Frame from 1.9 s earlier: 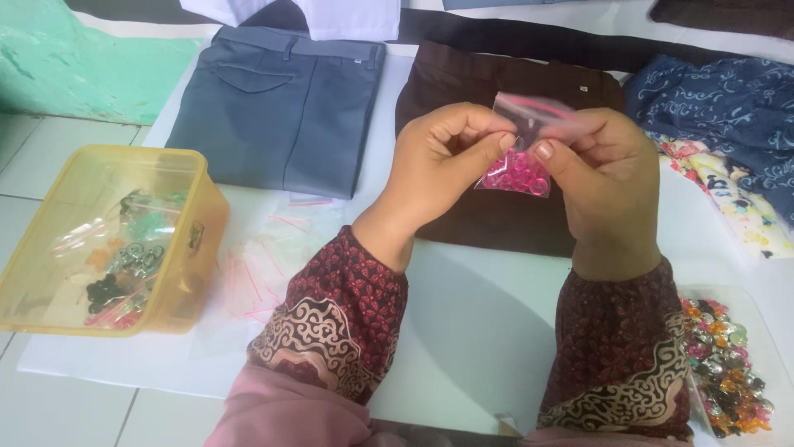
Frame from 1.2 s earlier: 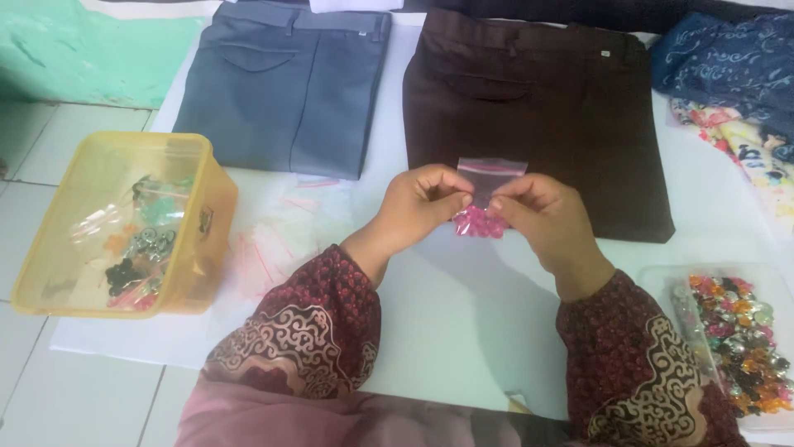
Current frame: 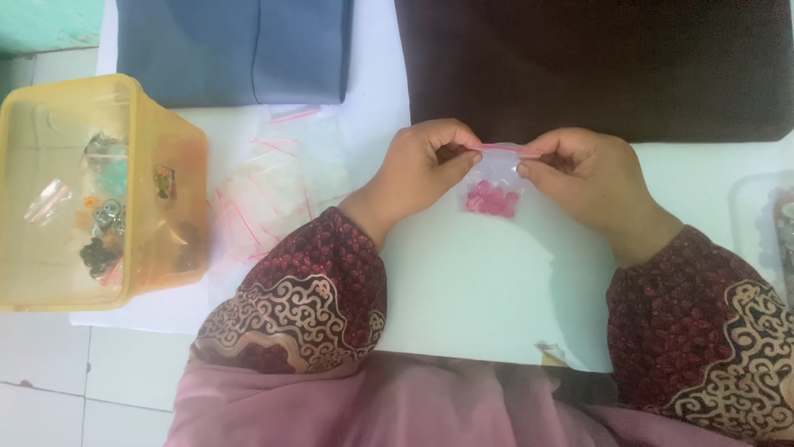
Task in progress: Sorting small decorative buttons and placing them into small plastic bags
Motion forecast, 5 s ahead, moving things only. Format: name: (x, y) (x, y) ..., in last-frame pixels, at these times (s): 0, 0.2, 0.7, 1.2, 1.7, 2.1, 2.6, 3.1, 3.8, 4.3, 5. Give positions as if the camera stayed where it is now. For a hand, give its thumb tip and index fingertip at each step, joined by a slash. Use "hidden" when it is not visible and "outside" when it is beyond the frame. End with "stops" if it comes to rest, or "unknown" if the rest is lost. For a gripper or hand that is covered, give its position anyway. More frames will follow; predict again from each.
small zip bag of pink buttons: (494, 180) (493, 186) (493, 186) (493, 187) (493, 189) (495, 194) (488, 175) (485, 184) (483, 195) stops
left hand: (475, 156)/(480, 150) (468, 160)/(475, 154) (470, 155)/(477, 154) (471, 156)/(477, 154) (470, 158)/(475, 160) (469, 160)/(474, 163) (457, 148)/(466, 139) (484, 216)/(479, 207) (464, 219)/(465, 207) (455, 220)/(456, 215) (451, 228)/(451, 219)
right hand: (526, 167)/(524, 162) (528, 167)/(524, 166) (529, 162)/(527, 157) (529, 161)/(526, 159) (531, 157)/(528, 159) (529, 159)/(528, 163) (537, 160)/(526, 139) (490, 220)/(493, 206) (538, 196)/(494, 209) (530, 188)/(498, 184) (531, 193)/(498, 195)

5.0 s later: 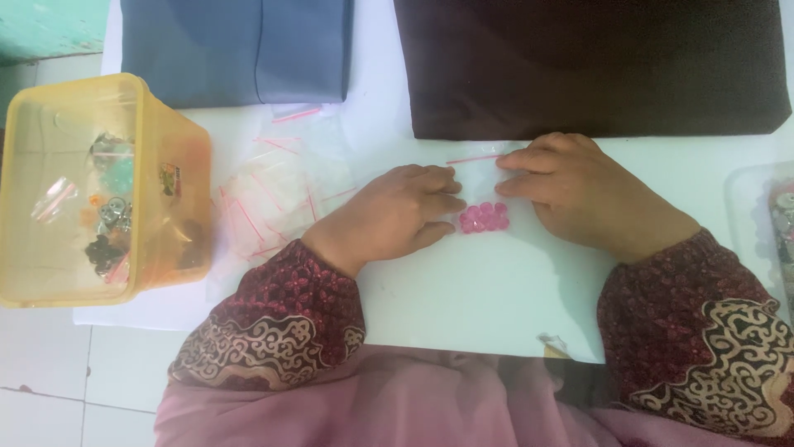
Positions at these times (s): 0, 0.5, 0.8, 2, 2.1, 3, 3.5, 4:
small zip bag of pink buttons: (480, 191) (478, 195) (471, 200) (458, 224) (454, 222) (427, 231) (110, 316) outside
left hand: (452, 223)/(452, 215) (448, 219)/(440, 224) (448, 196)/(454, 187) (437, 185)/(440, 190) (436, 186)/(438, 191) (410, 228)/(415, 233) (61, 346)/(68, 334) outside
right hand: (530, 189)/(498, 191) (529, 195)/(495, 209) (529, 171)/(502, 167) (481, 216)/(472, 183) (482, 213)/(479, 192) (472, 227)/(464, 224) (214, 290)/(193, 283) outside

